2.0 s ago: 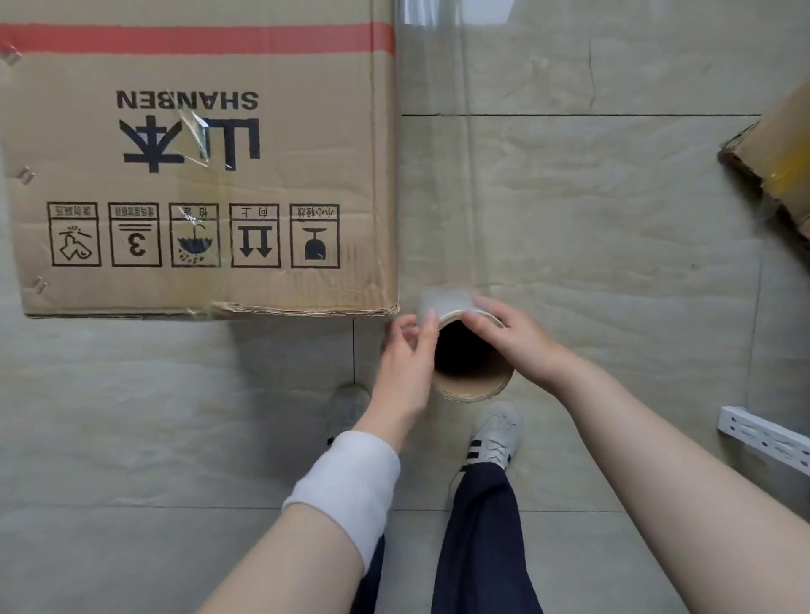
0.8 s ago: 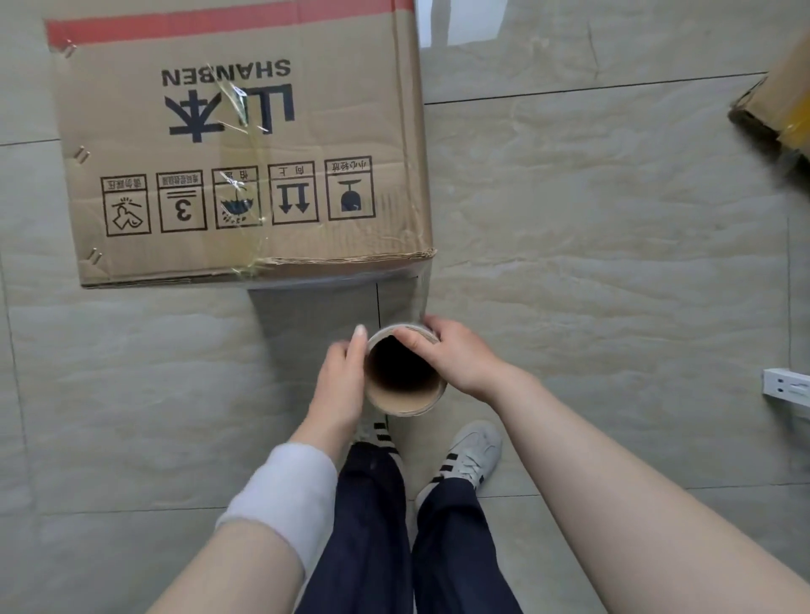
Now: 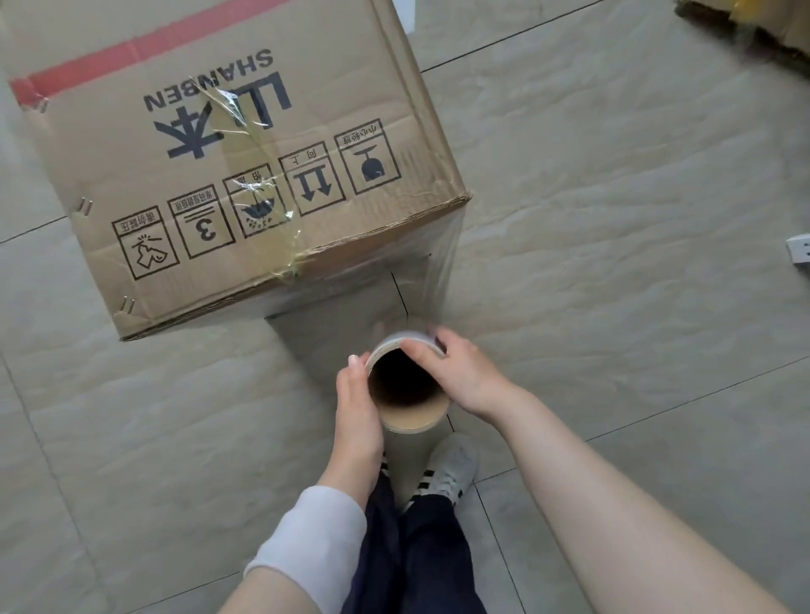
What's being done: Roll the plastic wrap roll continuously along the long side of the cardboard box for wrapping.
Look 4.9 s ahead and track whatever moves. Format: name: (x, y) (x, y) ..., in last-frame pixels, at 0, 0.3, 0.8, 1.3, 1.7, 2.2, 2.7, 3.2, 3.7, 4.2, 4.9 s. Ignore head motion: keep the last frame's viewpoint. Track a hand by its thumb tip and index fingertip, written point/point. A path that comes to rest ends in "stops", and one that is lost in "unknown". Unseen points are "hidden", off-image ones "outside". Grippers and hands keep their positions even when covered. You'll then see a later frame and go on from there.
plastic wrap roll with cardboard core: (408, 375) (411, 376) (349, 394) (312, 387) (273, 392) (258, 409) (207, 400) (161, 396) (132, 407) (94, 386) (36, 340)
left hand: (361, 348)/(385, 353) (421, 294)/(415, 310) (330, 344)/(346, 345) (317, 340)/(340, 325) (253, 351)/(281, 344) (264, 355)/(289, 339) (196, 356)/(229, 348) (147, 355)/(184, 341) (137, 375)/(169, 358) (79, 368)/(118, 352) (39, 301)/(79, 304)
right hand: (401, 339)/(420, 326) (407, 329)/(419, 342) (359, 355)/(385, 354) (330, 349)/(370, 344) (305, 382)/(330, 373) (277, 381)/(319, 371) (237, 385)/(262, 383) (188, 378)/(242, 375) (142, 407)/(209, 394) (102, 373)/(186, 366) (18, 329)/(122, 335)

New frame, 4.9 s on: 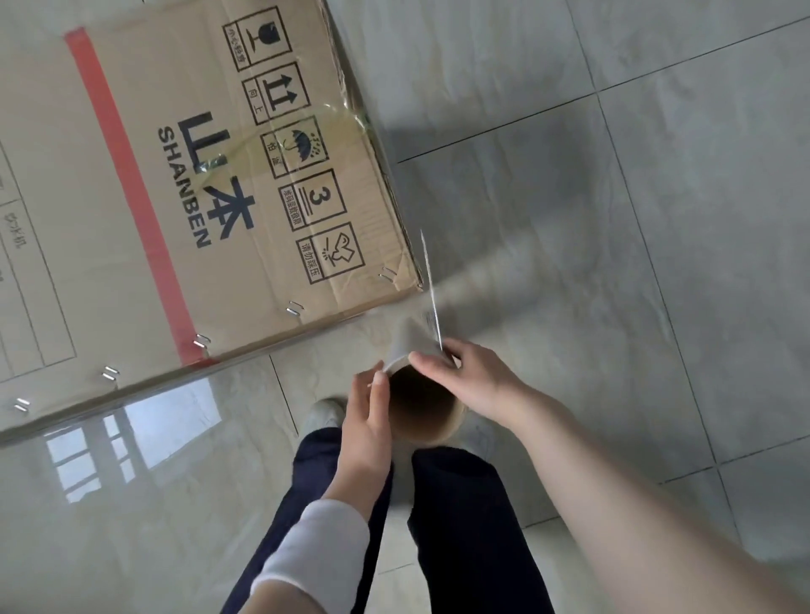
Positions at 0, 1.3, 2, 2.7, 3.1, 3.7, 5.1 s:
plastic wrap roll with cardboard core: (419, 382) (355, 438) (290, 477) (261, 474) (202, 506) (215, 502) (108, 517)
left hand: (382, 368)/(389, 360) (336, 407)/(344, 380) (242, 458)/(273, 439) (230, 442)/(259, 425) (168, 485)/(200, 487) (204, 474)/(226, 461) (48, 517)/(113, 474)
right hand: (404, 352)/(421, 339) (340, 405)/(357, 409) (295, 443)/(308, 471) (272, 462)/(288, 440) (205, 468)/(206, 494) (233, 503)/(239, 479) (109, 495)/(141, 492)

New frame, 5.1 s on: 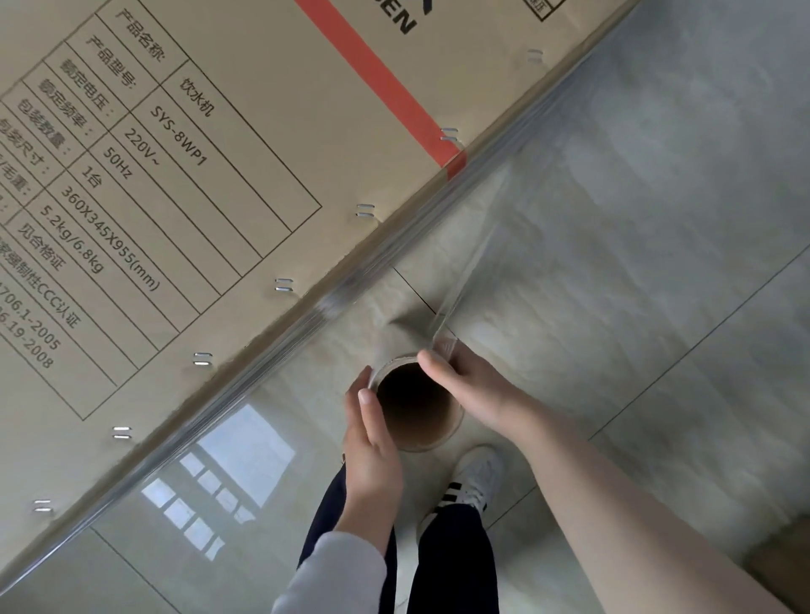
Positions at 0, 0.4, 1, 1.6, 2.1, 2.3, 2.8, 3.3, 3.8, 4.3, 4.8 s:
plastic wrap roll with cardboard core: (410, 385) (402, 385) (373, 426) (354, 427) (335, 437) (318, 464) (315, 457) (303, 474) (261, 488) (250, 489) (231, 533)
left hand: (367, 390)/(375, 362) (395, 347)/(384, 312) (330, 424)/(340, 381) (333, 392)/(335, 392) (320, 390)/(340, 387) (252, 440)/(292, 424) (283, 411)/(293, 409) (268, 464)/(283, 441) (211, 492)/(226, 444) (226, 461)/(246, 451) (188, 529)/(208, 504)
right hand: (412, 349)/(418, 361) (420, 365)/(421, 339) (390, 394)/(410, 431) (357, 397)/(379, 410) (361, 411)/(344, 411) (319, 424)/(340, 456) (307, 412)/(312, 422) (297, 445)/(312, 462) (250, 451)/(280, 465) (256, 478)/(277, 448) (224, 492)/(235, 541)

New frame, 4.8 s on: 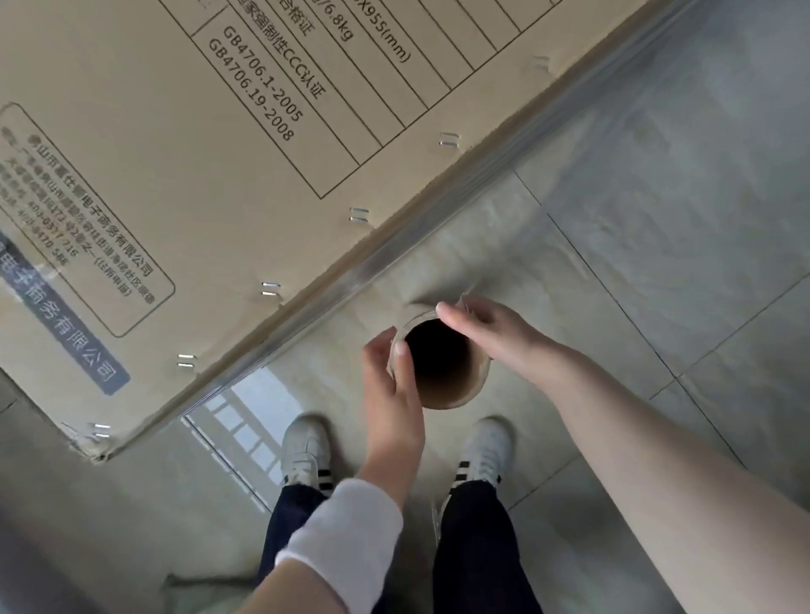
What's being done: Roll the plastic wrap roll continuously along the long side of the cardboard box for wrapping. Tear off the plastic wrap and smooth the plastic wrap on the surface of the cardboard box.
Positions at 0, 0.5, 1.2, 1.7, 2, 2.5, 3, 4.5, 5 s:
plastic wrap roll with cardboard core: (435, 352) (416, 350) (340, 348) (346, 347) (344, 352) (333, 355) (337, 347) stops
left hand: (401, 338)/(402, 329) (401, 314)/(417, 300) (283, 345)/(289, 327) (287, 347)/(291, 331) (279, 351)/(264, 348) (365, 289)/(343, 293) (396, 294)/(372, 276) (403, 268)/(392, 269) (416, 296)/(404, 301)
right hand: (437, 303)/(457, 345) (451, 329)/(452, 315) (331, 301)/(345, 316) (335, 291)/(347, 294) (400, 308)/(375, 294) (430, 274)/(406, 259) (416, 248)/(409, 243) (391, 270)/(409, 268) (428, 219)/(438, 246)

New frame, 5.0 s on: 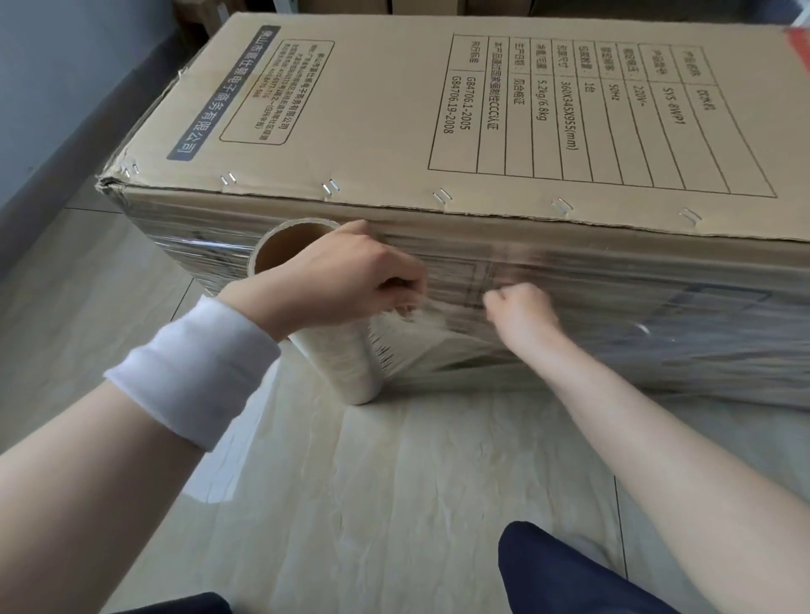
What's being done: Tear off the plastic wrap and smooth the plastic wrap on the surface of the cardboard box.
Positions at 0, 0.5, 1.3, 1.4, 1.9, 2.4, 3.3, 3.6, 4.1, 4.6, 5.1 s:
left hand: (423, 289)/(410, 304) (453, 302)/(443, 286) (450, 351)/(466, 300) (455, 355)/(456, 319) (452, 352)/(452, 326) (436, 365)/(420, 365) (426, 377)/(411, 378) (409, 407)/(417, 343) (401, 406)/(402, 395) (425, 388)/(405, 388) (433, 358)/(433, 354)
right hand: (492, 298)/(481, 328) (458, 342)/(476, 316) (478, 387)/(493, 328) (479, 381)/(491, 339) (453, 341)/(455, 330) (474, 356)/(483, 348) (466, 365)/(469, 360) (456, 373)/(465, 349) (450, 377)/(451, 371) (456, 366)/(465, 366) (429, 373)/(435, 356)

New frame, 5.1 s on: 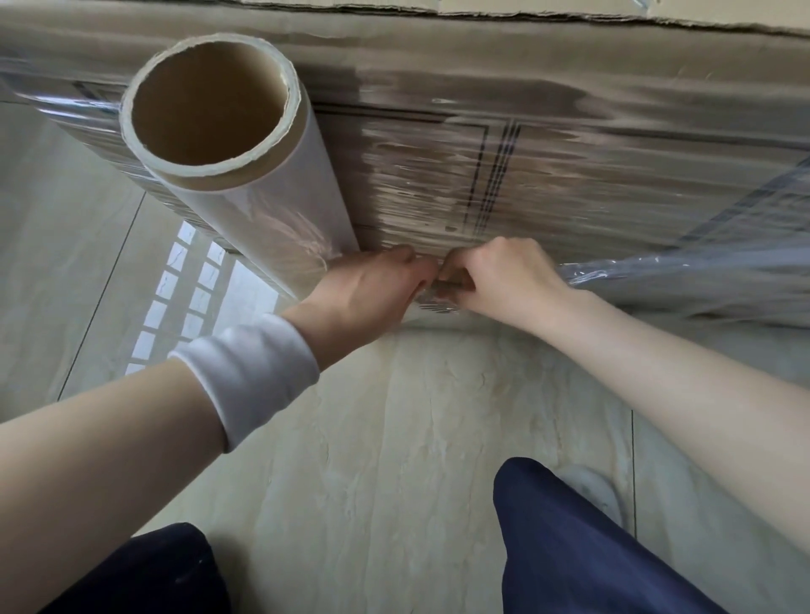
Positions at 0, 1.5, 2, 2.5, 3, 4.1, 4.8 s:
left hand: (427, 271)/(428, 267) (430, 274)/(423, 279) (432, 279)/(415, 282) (437, 297)/(422, 306) (420, 314)/(427, 273) (438, 317)/(435, 280) (418, 328)/(408, 300)
right hand: (422, 290)/(431, 270) (453, 316)/(444, 296) (429, 289)/(433, 286) (460, 267)/(464, 282) (447, 306)/(451, 293) (445, 331)/(447, 314) (466, 291)/(469, 299)

